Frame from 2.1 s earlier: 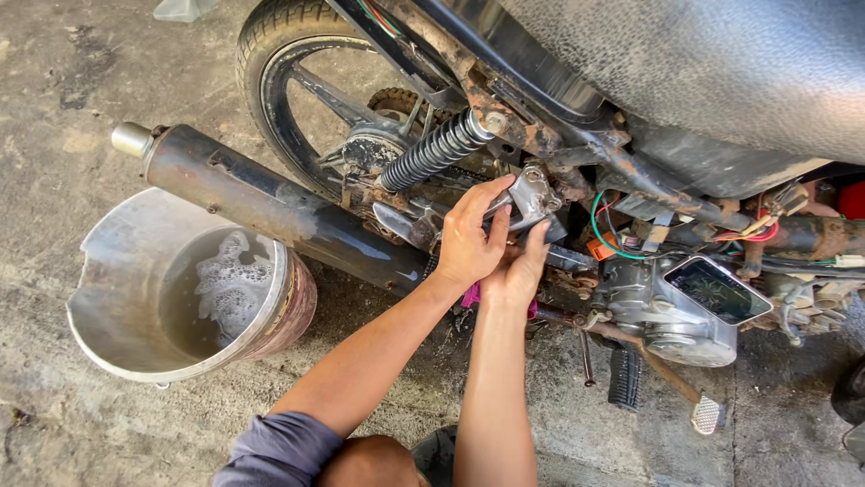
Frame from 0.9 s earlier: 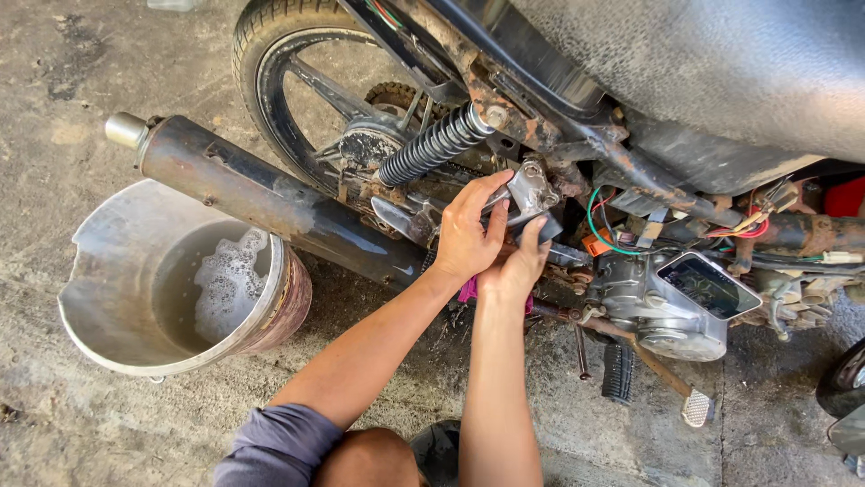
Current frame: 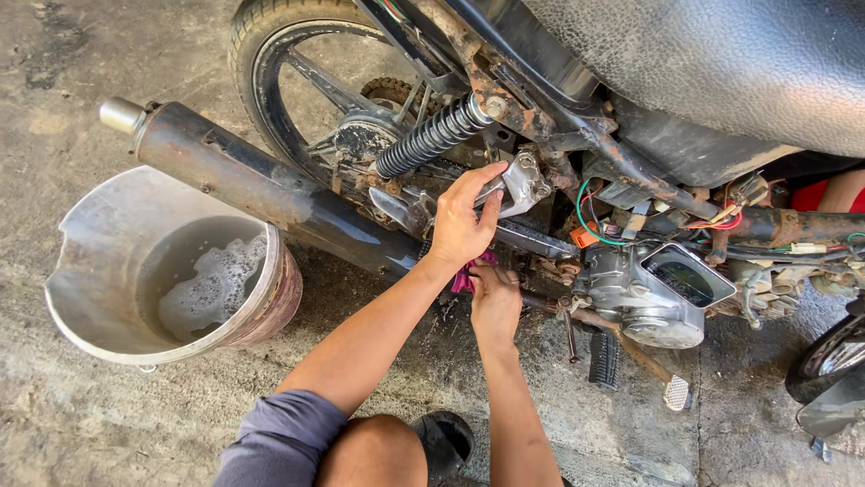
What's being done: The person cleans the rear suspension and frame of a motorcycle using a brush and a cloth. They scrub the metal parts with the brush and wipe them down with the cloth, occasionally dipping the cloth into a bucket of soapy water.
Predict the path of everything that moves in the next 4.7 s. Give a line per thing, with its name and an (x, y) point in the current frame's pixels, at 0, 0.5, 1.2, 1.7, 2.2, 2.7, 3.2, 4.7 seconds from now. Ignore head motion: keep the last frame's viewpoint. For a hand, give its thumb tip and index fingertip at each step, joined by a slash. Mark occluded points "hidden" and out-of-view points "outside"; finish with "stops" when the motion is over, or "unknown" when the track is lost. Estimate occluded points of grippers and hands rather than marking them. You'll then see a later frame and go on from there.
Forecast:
magenta cloth: (469, 276) (491, 280) (440, 220) (465, 230) hidden hidden hidden hidden
dark gray abrasive pad: (536, 249) (536, 264) (505, 248) (495, 213) hidden hidden hidden hidden
left hand: (496, 188)/(505, 164) (505, 265)/(496, 226) (478, 200)/(458, 215) (489, 212)/(482, 166) (488, 204)/(486, 161) (493, 203)/(486, 177) (495, 203)/(486, 193) (495, 208)/(487, 191)
right hand: (472, 276)/(472, 274) (529, 246)/(529, 244) (496, 247)/(501, 247) (506, 210)/(505, 204) (510, 203)/(496, 174) (502, 204)/(499, 201) (499, 195)/(498, 185) (501, 216)/(498, 205)

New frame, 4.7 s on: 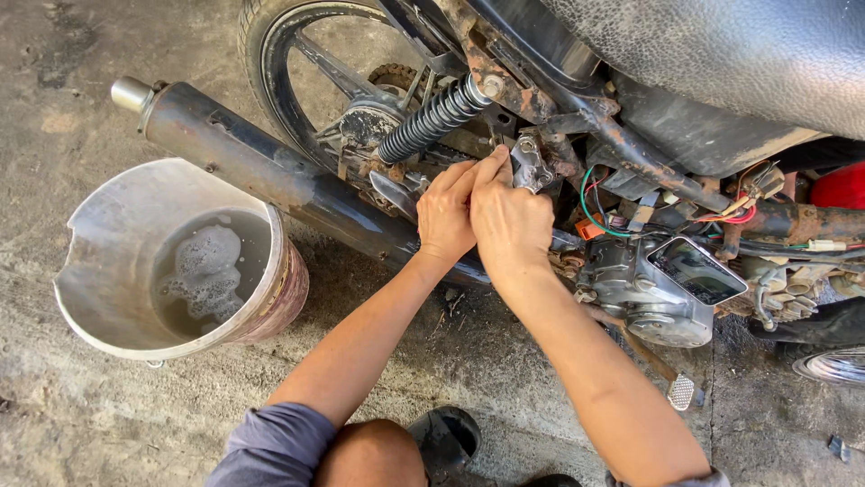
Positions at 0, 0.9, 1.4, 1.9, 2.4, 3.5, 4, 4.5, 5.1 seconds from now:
left hand: (495, 191)/(488, 173) (481, 178)/(487, 164) (487, 178)/(489, 159) stops
right hand: (500, 198)/(498, 187) (505, 192)/(499, 151) (513, 175)/(506, 146) (512, 182)/(509, 145) (514, 189)/(507, 151) (509, 192)/(508, 153) (507, 184)/(509, 145) (506, 184)/(513, 140) (509, 191)/(514, 148)

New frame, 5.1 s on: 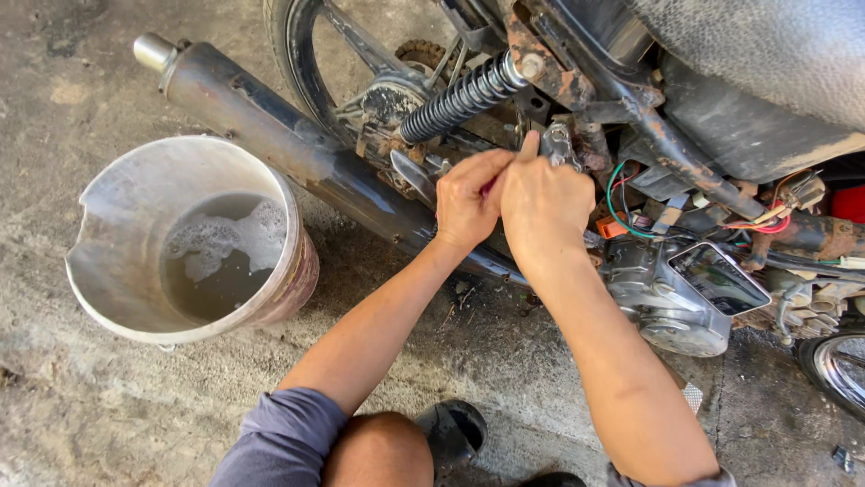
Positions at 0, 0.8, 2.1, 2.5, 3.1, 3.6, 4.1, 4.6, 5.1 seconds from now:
magenta cloth: (487, 187) (489, 186) (511, 194) (513, 190) (502, 184) (517, 172) (501, 174) (492, 183) (488, 186)
dark gray abrasive pad: hidden hidden (536, 233) (531, 243) (542, 194) (562, 214) (535, 168) (528, 161) (531, 180)
left hand: (514, 166)/(520, 153) (513, 165)/(517, 156) (524, 191)/(528, 132) (526, 194)/(523, 152) (501, 165)/(515, 141) (560, 195)/(514, 161) (524, 159)/(521, 155) (506, 159)/(508, 154) (500, 153)/(504, 164)
right hand: (532, 181)/(541, 137) (532, 184)/(539, 139) (553, 279)/(542, 242) (545, 276)/(532, 251) (546, 211)/(530, 195) (567, 223)/(556, 209) (544, 185)/(537, 168) (530, 176)/(520, 158) (530, 201)/(527, 184)

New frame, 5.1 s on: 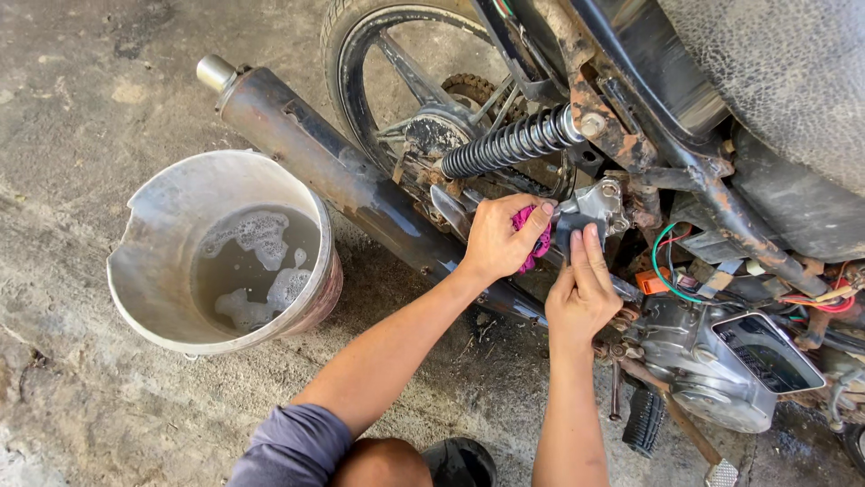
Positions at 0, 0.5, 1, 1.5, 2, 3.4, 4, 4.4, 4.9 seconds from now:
magenta cloth: (532, 233) (534, 232) (543, 233) (543, 236) (540, 249) (275, 303) (442, 253) (576, 184) (376, 211)
dark gray abrasive pad: (577, 230) (575, 194) (583, 230) (572, 192) (547, 213) hidden (417, 202) (548, 186) (470, 243)
left hand: (549, 202)/(551, 212) (543, 205)/(543, 224) (547, 202)/(552, 217) (542, 206)/(540, 227) (541, 229)/(566, 191) (309, 288)/(304, 293) (464, 226)/(426, 229) (577, 191)/(541, 194) (473, 246)/(452, 248)
right hand: (574, 251)/(573, 234) (580, 218)/(566, 197) (575, 248)/(577, 232) (577, 218)/(567, 201) (551, 236)/(550, 218) (417, 370)/(415, 352) (524, 219)/(477, 189) (583, 182)/(572, 166) (495, 279)/(493, 264)

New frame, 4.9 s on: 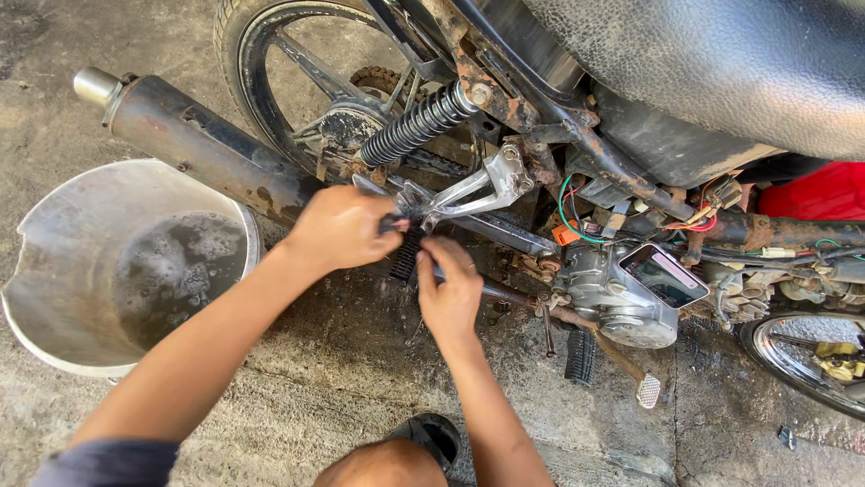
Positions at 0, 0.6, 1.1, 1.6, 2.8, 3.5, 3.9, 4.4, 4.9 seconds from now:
magenta cloth: (300, 199) (80, 263) (174, 260) stops
dark gray abrasive pad: (395, 223) (173, 208) (415, 185) (416, 196) (456, 178) (461, 193) (464, 194) (458, 176) (472, 186)
left hand: (397, 226)/(379, 232) (214, 194)/(155, 230) (424, 198)/(416, 183) (436, 229)/(442, 192) (482, 192)/(457, 176) (463, 193)/(461, 194) (457, 190)/(449, 201) (456, 183)/(458, 167) (486, 190)/(488, 175)
right hand: (425, 254)/(420, 241) (416, 279)/(415, 252) (417, 284)/(415, 250) (418, 290)/(419, 264) (481, 282)/(456, 255) (487, 291)/(479, 283) (486, 288)/(478, 281) (473, 290)/(463, 283) (462, 289)/(454, 275)

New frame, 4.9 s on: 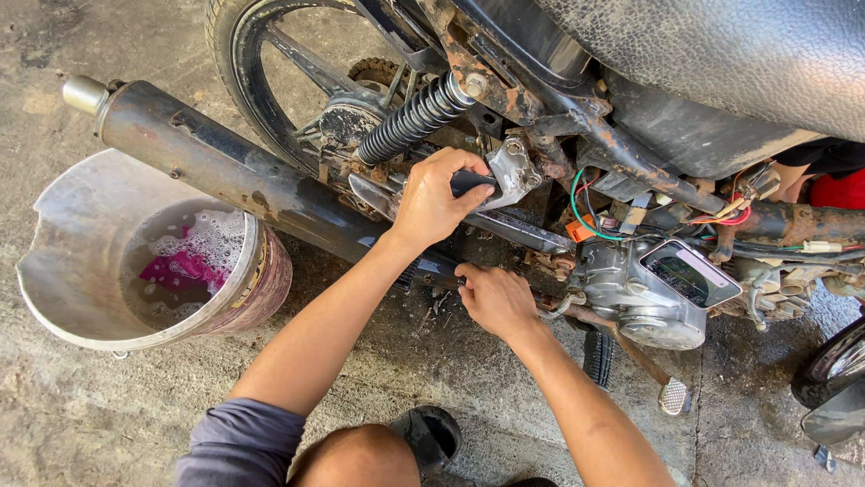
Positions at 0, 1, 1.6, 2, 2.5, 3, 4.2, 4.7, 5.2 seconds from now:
dark gray abrasive pad: (470, 183) (483, 172) (485, 170) (483, 173) (474, 172) (472, 179) (472, 174) (482, 180) (468, 179)
left hand: (486, 187)/(487, 171) (490, 183)/(485, 171) (479, 182)/(472, 172) (482, 182)/(478, 167) (474, 182)/(466, 176) (484, 184)/(476, 171) (480, 185)/(473, 174) (488, 186)/(482, 176) (479, 188)/(483, 177)
right hand: (466, 291)/(458, 276) (478, 274)/(499, 212) (478, 274)/(498, 209) (479, 275)/(499, 210) (482, 278)/(499, 209) (498, 253)/(493, 208) (498, 252)/(496, 210) (499, 251)/(496, 210) (501, 258)/(493, 210)

